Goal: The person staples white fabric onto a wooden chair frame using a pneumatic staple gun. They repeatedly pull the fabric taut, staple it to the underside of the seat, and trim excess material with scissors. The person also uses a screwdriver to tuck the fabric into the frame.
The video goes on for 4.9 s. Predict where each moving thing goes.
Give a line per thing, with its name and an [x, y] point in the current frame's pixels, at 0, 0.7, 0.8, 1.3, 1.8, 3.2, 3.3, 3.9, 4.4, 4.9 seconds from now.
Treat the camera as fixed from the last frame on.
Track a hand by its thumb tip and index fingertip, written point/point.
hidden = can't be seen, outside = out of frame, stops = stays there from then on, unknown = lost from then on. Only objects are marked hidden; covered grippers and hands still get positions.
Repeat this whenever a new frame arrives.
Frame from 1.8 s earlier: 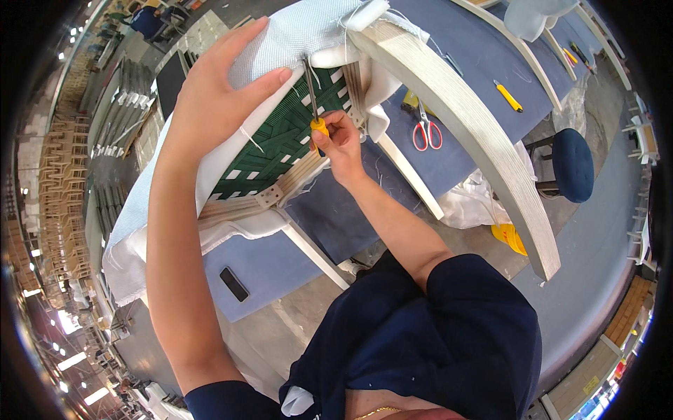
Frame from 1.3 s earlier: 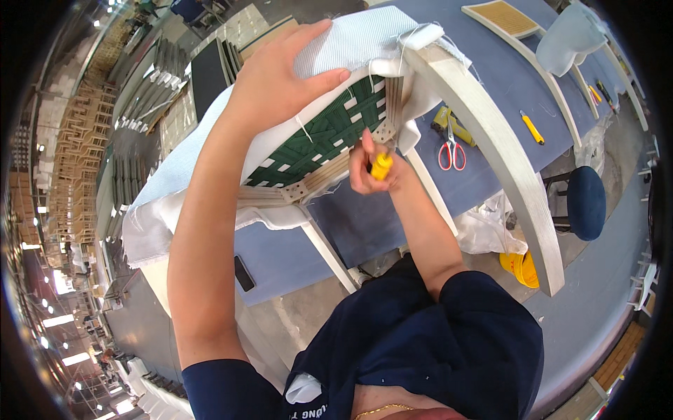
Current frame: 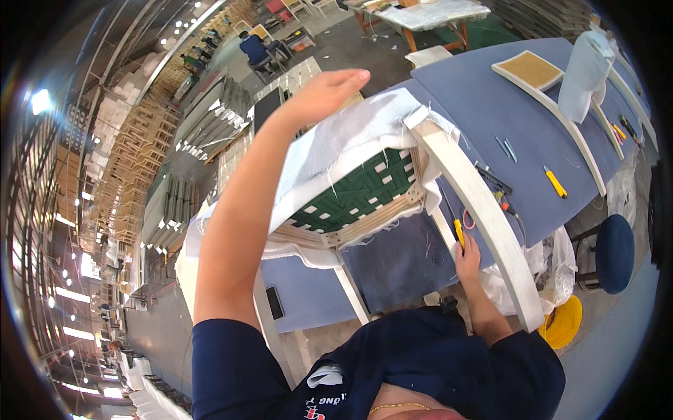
yellow pneumatic staple gun: [494, 186] [494, 186] [494, 186] [498, 186] [500, 180] [428, 222] [433, 218] [426, 184] [424, 174] [426, 176]
left hand: [366, 78]/[364, 80] [405, 167]/[403, 115] [406, 173]/[405, 120] [383, 137]/[399, 120] [365, 108]/[372, 112] [383, 96]/[377, 103] [392, 104]/[388, 91] [387, 137]/[418, 95] [382, 138]/[413, 91] [374, 92]/[371, 110]
right hand: [454, 246]/[463, 237] [464, 231]/[470, 222] [473, 213]/[481, 205] [484, 203]/[483, 178] [490, 195]/[486, 191] [407, 240]/[409, 225] [409, 234]/[412, 220] [405, 198]/[409, 183] [402, 193]/[408, 175] [407, 192]/[414, 173]

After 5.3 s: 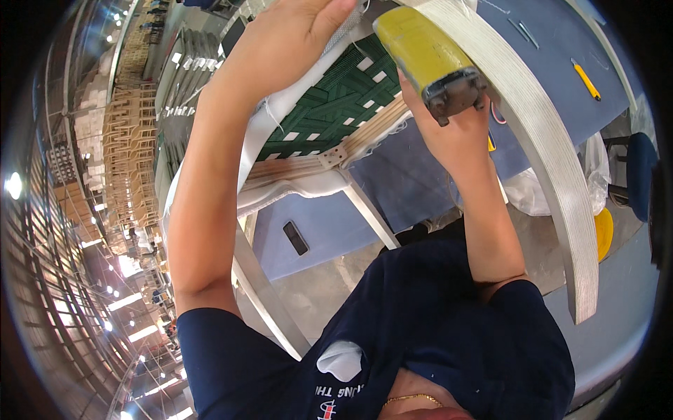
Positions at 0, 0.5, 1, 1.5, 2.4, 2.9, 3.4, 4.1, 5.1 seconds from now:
yellow pneumatic staple gun: [428, 61] [421, 71] [409, 73] [425, 59] [401, 78] [381, 93] [415, 59] [391, 94] [404, 71]
left hand: outside [340, 24]/outside [349, 30]/outside outside/[323, 4] [329, 36]/outside [309, 57]/outside outside/[303, 7] [315, 56]/outside [295, 8]/[292, 25]
right hand: [402, 83]/[407, 64] [398, 98]/[407, 66] [390, 111]/[404, 66] [400, 80]/[402, 58] [376, 118]/[390, 74] [372, 127]/[379, 88] [390, 87]/[391, 63] [368, 119]/[373, 98] [379, 99]/[381, 79]

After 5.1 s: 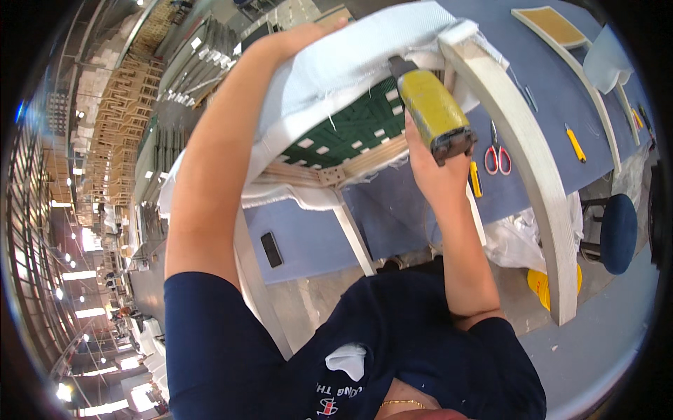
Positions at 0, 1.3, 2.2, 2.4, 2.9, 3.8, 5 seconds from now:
yellow pneumatic staple gun: [432, 108] hidden hidden hidden [526, 179] [476, 117] [456, 111]
left hand: [349, 27]/[335, 41] [330, 2]/outside [403, 5]/[395, 19] [393, 17]/[390, 28] [411, 17]/[401, 5] [426, 26]/[408, 15] [403, 20]/[396, 21]
right hand: [406, 126]/[411, 110] [519, 187]/[530, 182] [504, 193]/[524, 184] [502, 192]/[524, 183] [506, 193]/[527, 185] [437, 124]/[447, 105] [434, 120]/[442, 104]

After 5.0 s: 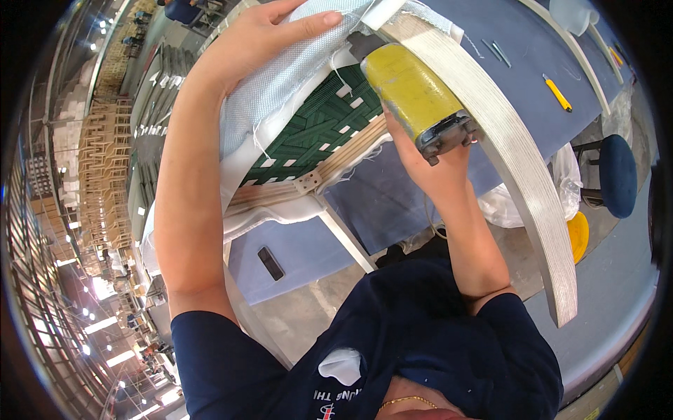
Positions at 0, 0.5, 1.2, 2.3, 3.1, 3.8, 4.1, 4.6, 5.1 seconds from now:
yellow-handled screwdriver: [459, 155] [459, 155] [459, 155] [459, 155] [442, 182] [182, 303] [170, 303] [185, 272] [170, 271]
yellow pneumatic staple gun: [413, 97] [401, 95] [431, 153] hidden [511, 134] stops
left hand: [324, 11]/[323, 12] [319, 9]/[315, 9] outside [282, 45]/[282, 19] [231, 128]/[215, 98] [258, 127]/[221, 87] [252, 130]/[214, 85] stops
right hand: [389, 113]/[394, 93] [382, 117]/[387, 96] [415, 177]/[421, 139] [507, 163]/[512, 153] [462, 147]/[462, 143] [383, 168]/[379, 143] [376, 175]/[375, 148] [389, 163]/[385, 137] [378, 165]/[375, 139]

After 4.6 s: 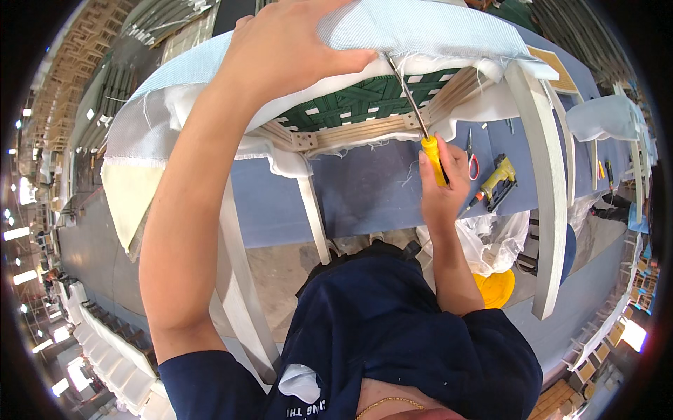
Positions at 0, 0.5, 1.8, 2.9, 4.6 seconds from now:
yellow-handled screwdriver: [425, 132] [424, 112] [407, 83] [359, 88] [377, 100]
left hand: [363, 53]/outside [361, 54]/outside [368, 57]/outside [362, 51]/outside [358, 64]/[344, 7]
right hand: [421, 157]/[435, 135] [412, 154]/[427, 132] [400, 144]/[411, 125] [352, 107]/[363, 90] [359, 133]/[368, 115]

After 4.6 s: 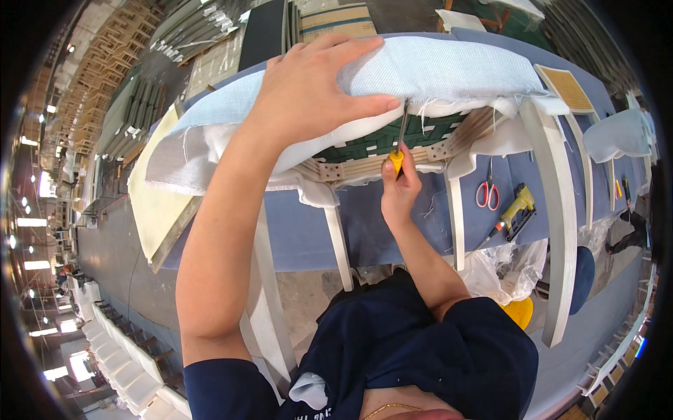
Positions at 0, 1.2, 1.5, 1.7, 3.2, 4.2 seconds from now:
yellow-handled screwdriver: [400, 147] [516, 273] [521, 252] [523, 237] stops
yellow pneumatic staple gun: [517, 210] [517, 210] [517, 210] [517, 210] [492, 143] [489, 149]
left hand: [383, 103]/[369, 44] [387, 98]/[370, 38] [368, 86]/[356, 33] [369, 89]/[360, 34] [438, 84]/[440, 32] [434, 35]/[427, 19]
right hand: [384, 163]/[393, 145] [439, 192]/[411, 220] [465, 227]/[449, 229] [480, 219]/[481, 215] [462, 134]/[471, 122] [458, 138]/[489, 113]

